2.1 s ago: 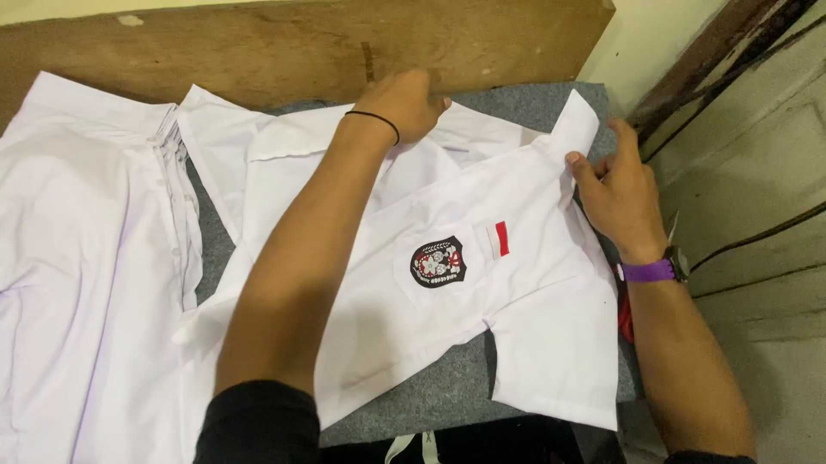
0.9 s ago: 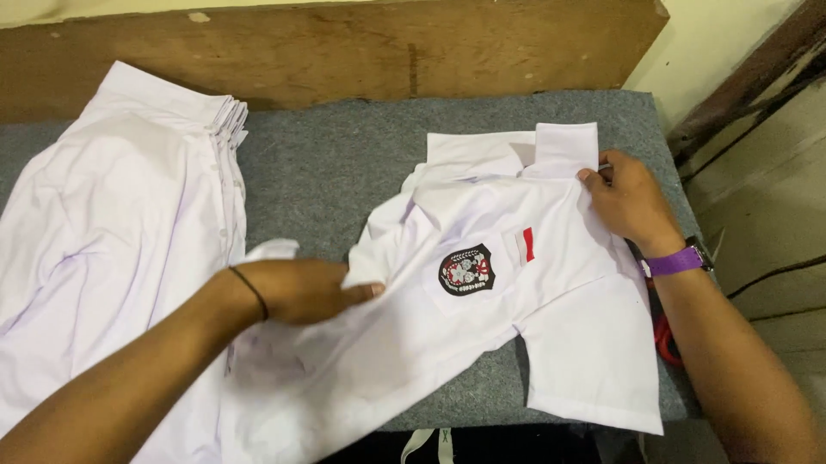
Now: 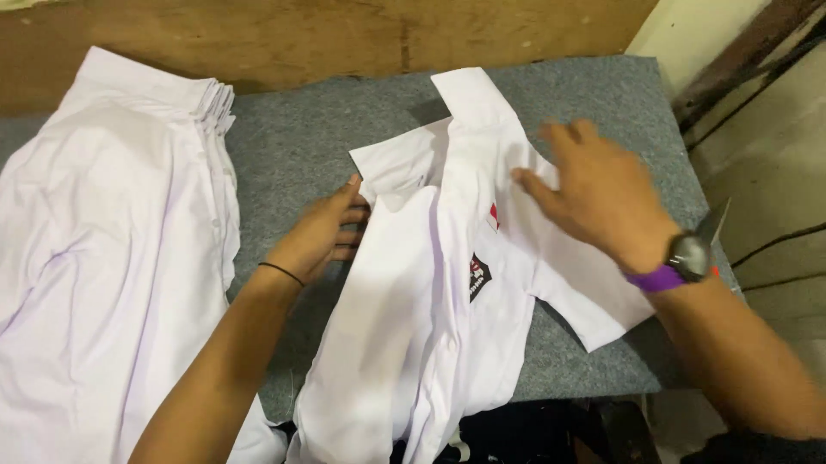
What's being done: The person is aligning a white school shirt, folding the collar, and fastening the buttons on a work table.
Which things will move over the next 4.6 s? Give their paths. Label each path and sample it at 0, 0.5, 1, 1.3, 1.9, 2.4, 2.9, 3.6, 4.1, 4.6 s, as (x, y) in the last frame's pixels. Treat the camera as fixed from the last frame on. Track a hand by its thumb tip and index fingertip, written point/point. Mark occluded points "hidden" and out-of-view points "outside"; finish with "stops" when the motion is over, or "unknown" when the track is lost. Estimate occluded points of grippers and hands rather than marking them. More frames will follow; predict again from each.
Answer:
white school shirt with badge: (439, 284) (426, 272) (414, 270) (410, 269) (412, 267) (400, 240) (429, 262) (436, 276) (433, 307) (476, 288)
red-handled scissors: (711, 251) (680, 266) (601, 89) (543, 56) stops
left hand: (357, 177)/(371, 203) (307, 143)/(303, 128) (285, 143)/(277, 129) (287, 136)/(297, 132) (298, 129)/(304, 132) (259, 121)/(257, 120) (315, 205)/(292, 177) (329, 284)/(334, 214) outside/(320, 402) outside
right hand: (513, 171)/(538, 135) (661, 235)/(696, 207) (604, 77)/(607, 81) (560, 33)/(566, 47) (438, 128)/(473, 113) (561, 107)/(549, 86) (589, 117)/(582, 100) (377, 401)/(366, 327) (454, 343)/(419, 277) (433, 320)/(407, 252)

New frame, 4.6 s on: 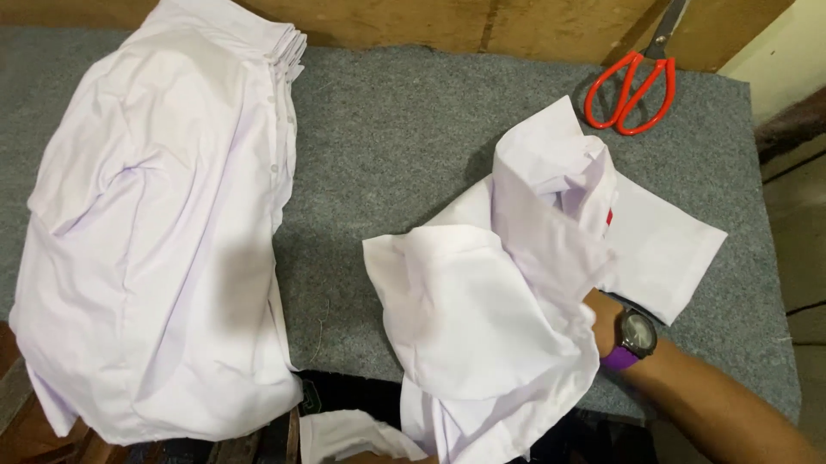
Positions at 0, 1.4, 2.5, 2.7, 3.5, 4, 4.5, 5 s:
white school shirt with badge: (516, 290) (451, 298) (452, 282) (456, 281) (468, 279) (473, 254) stops
left hand: (420, 463)/(411, 459) (384, 310)/(379, 245) unknown
right hand: (474, 313)/(459, 241) (416, 238)/(441, 181) (433, 119)/(453, 125) (485, 136)/(506, 121) (563, 152)/(580, 151) (607, 105)/(622, 108) (603, 86)/(615, 78) (535, 110)/(549, 114)

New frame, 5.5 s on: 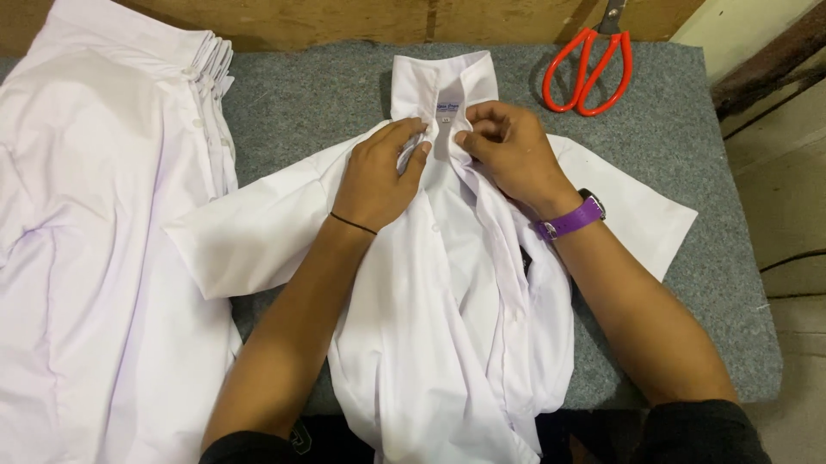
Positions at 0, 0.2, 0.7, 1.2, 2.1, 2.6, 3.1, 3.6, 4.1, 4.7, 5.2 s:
left hand: (424, 145)/(425, 128) (431, 145)/(427, 132) (438, 146)/(432, 137) (437, 143)/(443, 133) (439, 145)/(440, 140) (434, 137)/(438, 137) (436, 138)/(439, 137) (436, 143)/(437, 141) (432, 140)/(431, 148) (434, 139)/(433, 148) (435, 139)/(442, 155)
right hand: (461, 142)/(462, 125) (450, 153)/(452, 140) (454, 142)/(451, 135) (449, 147)/(451, 134) (440, 150)/(444, 134) (440, 153)/(445, 136) (440, 151)/(448, 141) (442, 154)/(447, 143) (442, 154)/(447, 145) (435, 155)/(444, 144) (433, 160)/(445, 150)

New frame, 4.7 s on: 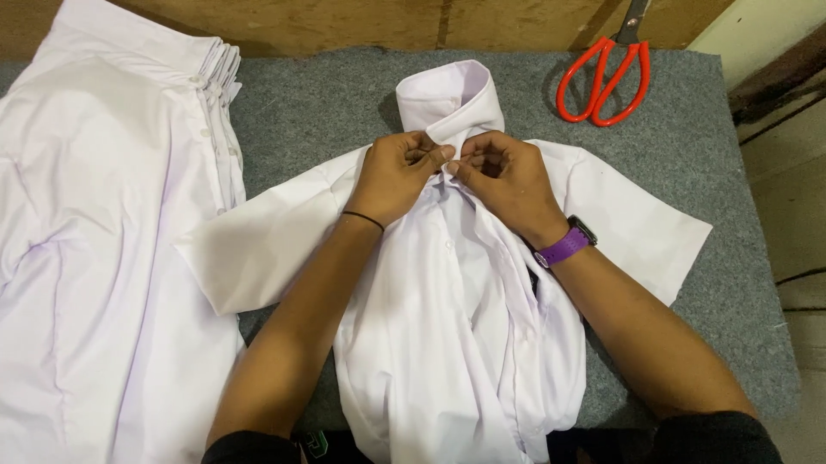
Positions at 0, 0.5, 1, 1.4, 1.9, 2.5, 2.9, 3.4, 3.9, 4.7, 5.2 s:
left hand: (447, 150)/(445, 159) (448, 150)/(455, 166) (450, 147)/(457, 160) (445, 152)/(443, 159) (440, 148)/(443, 158) (446, 162)/(453, 145) (445, 154)/(441, 136) (407, 119)/(418, 59) (391, 80)/(385, 66) (434, 106)/(440, 76) (429, 131)/(425, 120)
right hand: (448, 167)/(457, 155) (445, 172)/(458, 161) (446, 172)/(454, 157) (444, 172)/(455, 157) (449, 170)/(452, 159) (459, 176)/(451, 161) (456, 170)/(449, 162) (485, 133)/(496, 118) (474, 235)/(482, 227) (517, 69)/(502, 63) (464, 145)/(433, 119)

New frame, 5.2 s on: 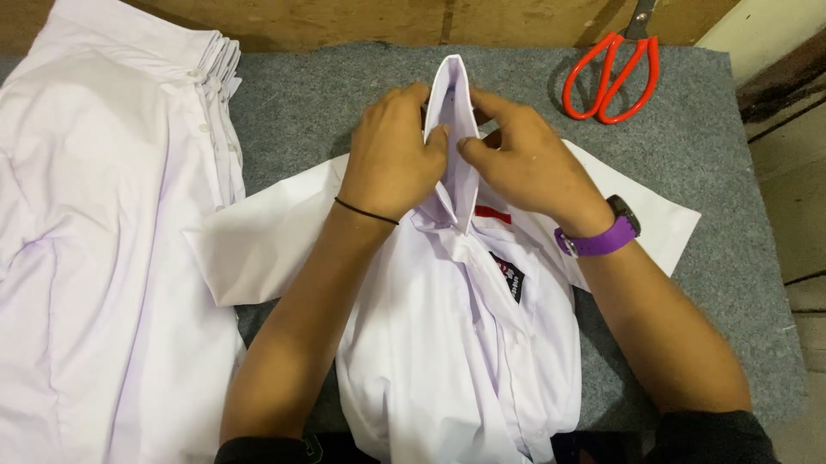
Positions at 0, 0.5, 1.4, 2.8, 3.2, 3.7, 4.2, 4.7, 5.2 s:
left hand: (435, 128)/(431, 117) (428, 113)/(461, 85) (436, 142)/(451, 139) (416, 117)/(436, 123) (449, 118)/(436, 145) (462, 136)/(447, 110) (425, 108)/(446, 110) (459, 161)/(406, 139) (455, 148)/(425, 124)
right hand: (472, 142)/(440, 116) (477, 127)/(457, 122) (485, 128)/(470, 138) (507, 96)/(488, 128) (503, 88)/(520, 152) (511, 90)/(517, 152) (498, 146)/(502, 113) (537, 130)/(518, 83) (505, 116)/(517, 104)

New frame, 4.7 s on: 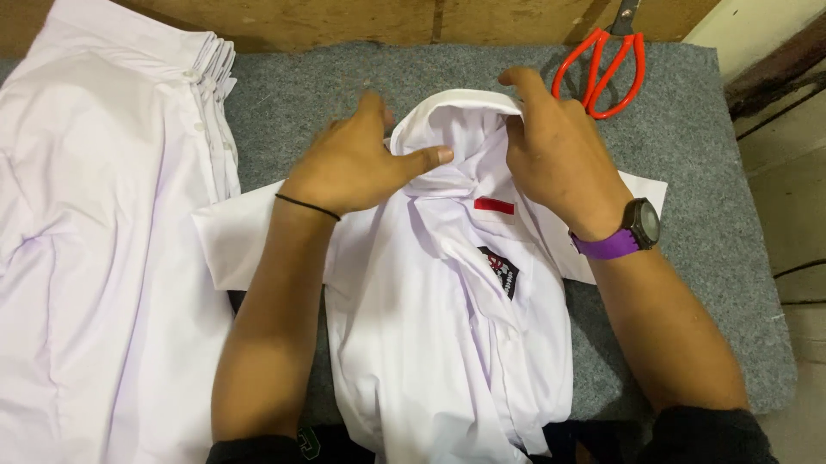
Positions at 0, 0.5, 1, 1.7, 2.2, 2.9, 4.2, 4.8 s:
left hand: (447, 156)/(396, 136) (444, 143)/(414, 121) (430, 153)/(411, 162) (410, 89)/(426, 106) (406, 81)/(382, 66) (438, 121)/(369, 11) (398, 122)/(393, 142) (404, 128)/(417, 140)
right hand: (523, 126)/(504, 81) (492, 113)/(504, 101) (528, 115)/(531, 96) (441, 185)/(450, 149) (467, 155)/(461, 131) (465, 158)/(466, 123) (537, 114)/(530, 101) (492, 111)/(494, 109)

